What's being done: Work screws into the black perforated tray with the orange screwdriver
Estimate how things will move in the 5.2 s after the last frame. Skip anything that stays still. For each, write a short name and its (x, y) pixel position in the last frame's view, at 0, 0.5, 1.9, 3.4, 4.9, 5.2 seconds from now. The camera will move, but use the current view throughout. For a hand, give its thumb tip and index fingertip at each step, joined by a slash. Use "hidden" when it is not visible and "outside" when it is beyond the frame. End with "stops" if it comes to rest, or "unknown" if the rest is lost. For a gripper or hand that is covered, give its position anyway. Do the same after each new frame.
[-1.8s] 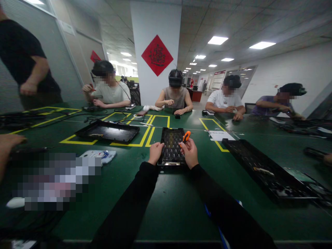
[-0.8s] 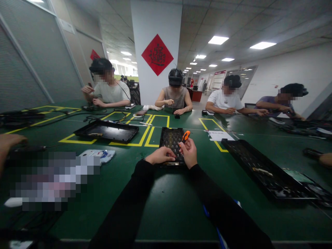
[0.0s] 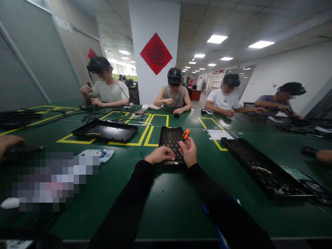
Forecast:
left hand: (175, 160)/(175, 158) (175, 156)/(174, 156) (161, 142)/(160, 149) stops

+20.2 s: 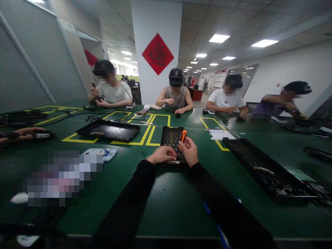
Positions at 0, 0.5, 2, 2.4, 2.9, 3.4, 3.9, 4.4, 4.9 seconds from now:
left hand: (176, 159)/(175, 156) (176, 160)/(176, 156) (175, 159)/(175, 157) (175, 160)/(175, 157) (175, 160)/(175, 156) (175, 160)/(175, 157) (175, 160)/(175, 156) (168, 141)/(166, 147) (160, 143)/(157, 149)

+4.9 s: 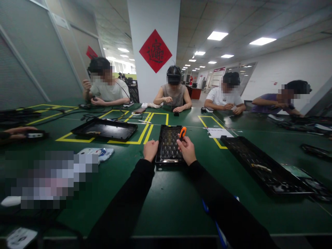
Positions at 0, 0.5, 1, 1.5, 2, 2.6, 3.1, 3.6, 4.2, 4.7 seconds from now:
left hand: (158, 141)/(155, 148) (160, 143)/(156, 149) (160, 143)/(156, 149) (160, 142)/(156, 149) (160, 143)/(156, 149) (160, 143)/(156, 149) (160, 143)/(156, 149) (160, 143)/(156, 149) (175, 156)/(173, 152) (174, 157)/(173, 154)

